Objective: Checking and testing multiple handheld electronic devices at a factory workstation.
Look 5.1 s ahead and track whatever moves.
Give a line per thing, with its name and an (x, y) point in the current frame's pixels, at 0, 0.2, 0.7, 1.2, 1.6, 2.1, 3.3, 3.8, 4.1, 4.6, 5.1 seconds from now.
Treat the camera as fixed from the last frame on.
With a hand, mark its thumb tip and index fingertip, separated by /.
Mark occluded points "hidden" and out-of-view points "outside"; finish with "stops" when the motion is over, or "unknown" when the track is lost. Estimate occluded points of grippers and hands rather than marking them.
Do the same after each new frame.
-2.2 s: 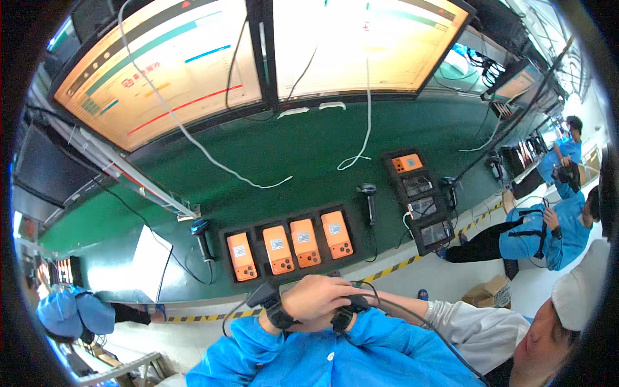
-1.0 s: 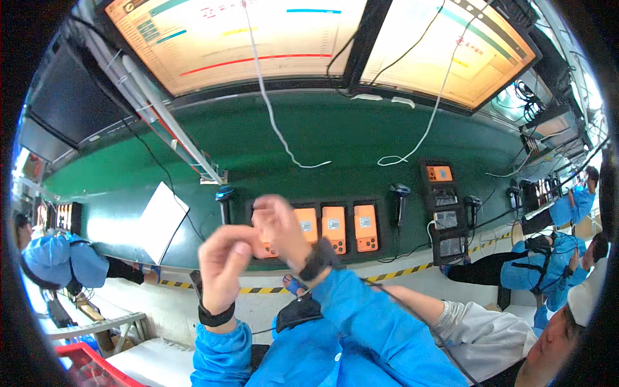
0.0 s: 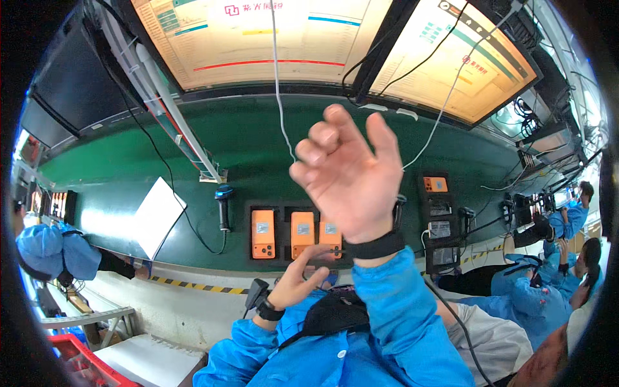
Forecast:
left hand: (326, 274)/(327, 251) (354, 273)/(358, 263) (375, 284)/(378, 266) (349, 269)/(353, 273) (395, 296)/(395, 288) (364, 307)/(369, 290) (292, 277)/(292, 269) (275, 266)/(279, 262) (300, 279)/(301, 274) (284, 291)/(287, 288) (297, 276)/(297, 274)
right hand: (378, 117)/(338, 115) (298, 154)/(262, 159) (438, 90)/(402, 84) (452, 99)/(428, 97) (343, 179)/(317, 185) (341, 238)/(340, 238) (343, 279)/(342, 272) (362, 250)/(365, 244) (347, 260)/(344, 256) (350, 263)/(348, 261) (335, 263)/(334, 259)

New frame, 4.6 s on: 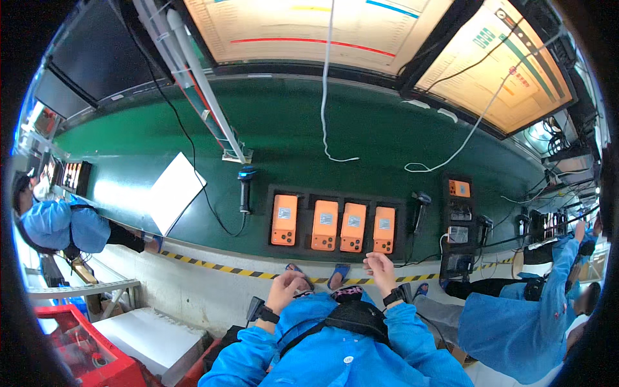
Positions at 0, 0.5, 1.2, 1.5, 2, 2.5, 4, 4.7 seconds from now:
left hand: (299, 280)/(302, 277) (315, 267)/(315, 264) (354, 270)/(353, 266) (353, 268)/(352, 264) (345, 268)/(346, 264) (331, 266)/(332, 261) (350, 279)/(349, 268) (269, 233)/(271, 234)
right hand: (370, 258)/(368, 256) (355, 257)/(354, 253) (335, 297)/(329, 273) (334, 284)/(330, 265) (321, 271)/(315, 257) (306, 275)/(302, 250) (349, 222)/(342, 225) (370, 248)/(372, 249)

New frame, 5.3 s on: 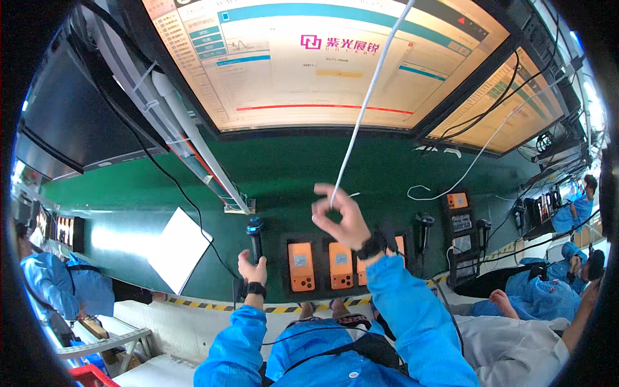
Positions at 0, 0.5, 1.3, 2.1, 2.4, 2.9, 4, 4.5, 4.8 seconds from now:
orange smartphone: (301, 266) (301, 266) (301, 266) (301, 266) (301, 266) (301, 266) (313, 272) (310, 270) (302, 254)
black and blue barcode scanner: (255, 237) (259, 242) (305, 291) (290, 277) (291, 276) (262, 257) stops
white USB cable: (363, 110) (418, 141) (337, 130) (383, 126) (398, 126) (380, 114) (370, 134) (373, 100) (372, 92)
left hand: (261, 258)/(248, 252) (268, 252)/(264, 249) (315, 302)/(307, 297) (300, 291)/(293, 285) (301, 290)/(294, 286) (273, 267)/(259, 259) (316, 277)/(312, 271) (311, 270)/(306, 267) (301, 248)/(288, 235)
right hand: (318, 218)/(322, 189) (406, 299)/(402, 305) (375, 280)/(371, 286) (320, 260)/(319, 260) (318, 258)/(315, 263) (303, 262)/(313, 260) (314, 269)/(314, 265) (324, 272)/(324, 265) (385, 266)/(382, 263)

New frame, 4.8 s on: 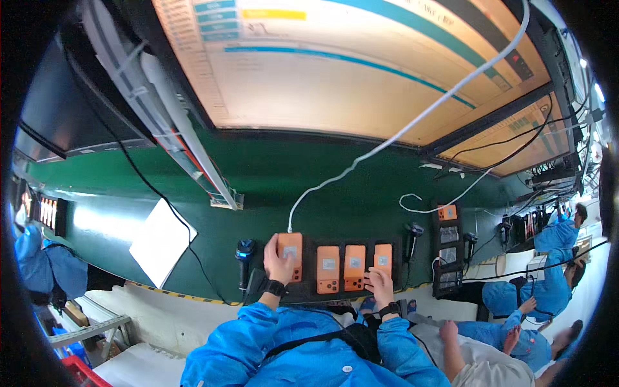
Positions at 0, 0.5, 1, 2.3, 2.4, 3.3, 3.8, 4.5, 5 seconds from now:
orange smartphone: (383, 261) (383, 261) (383, 261) (381, 264) (383, 265) (396, 265) (396, 269) (401, 265) (390, 254)
black barcode scanner: (413, 240) (412, 241) (413, 261) (397, 254) (397, 253) (402, 250) stops
white USB cable: (486, 172) (486, 172) (486, 172) (486, 172) (486, 172) (484, 195) (507, 239) (497, 195) (485, 191)
left hand: (289, 250)/(276, 236) (339, 290)/(337, 283) (343, 277)/(341, 272) (381, 266)/(369, 258) (382, 262)/(368, 255) (392, 268)/(387, 259) (394, 273)/(392, 264) (390, 275)/(387, 262) (364, 278)/(362, 273)
right hand: (372, 273)/(369, 270) (406, 256)/(418, 250) (404, 283)/(404, 265) (390, 267)/(393, 259) (393, 264)/(397, 253) (411, 204)/(409, 204) (403, 256)/(402, 255) (399, 265)/(399, 257) (383, 263)/(389, 244)

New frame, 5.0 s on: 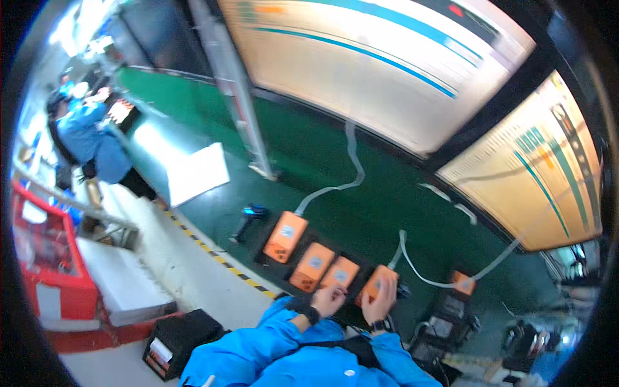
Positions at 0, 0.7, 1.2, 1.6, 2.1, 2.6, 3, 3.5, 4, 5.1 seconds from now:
left hand: (343, 297)/(344, 292) (339, 290)/(339, 288) (333, 301)/(334, 295) (335, 305)/(338, 302) (333, 306)/(336, 304) (340, 286)/(342, 284) (353, 294)/(355, 292) (355, 284)/(357, 281) (350, 284)/(353, 281) (341, 293)/(342, 291)
right hand: (369, 294)/(384, 278) (366, 293)/(373, 283) (361, 296)/(372, 282) (363, 300)/(368, 289) (361, 297)/(364, 291) (349, 278)/(350, 278) (355, 286)/(357, 285) (358, 280)/(359, 277) (354, 281)/(357, 278) (360, 291)/(361, 290)

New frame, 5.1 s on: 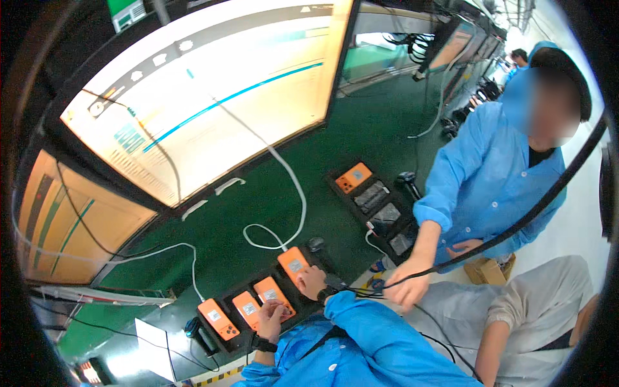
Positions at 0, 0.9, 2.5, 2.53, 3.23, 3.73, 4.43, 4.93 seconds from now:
left hand: (282, 307)/(282, 304) (253, 311)/(253, 309) (380, 365)/(389, 348) (383, 367)/(393, 349) (367, 363)/(374, 353) (275, 340)/(282, 330) (213, 331)/(220, 327) (215, 330)/(220, 325)
right hand: (301, 281)/(300, 281) (266, 326)/(264, 322) (266, 339)/(263, 334) (267, 339)/(264, 333) (260, 323)/(251, 313) (261, 321)/(254, 312) (252, 362)/(245, 352) (254, 321)/(253, 307)

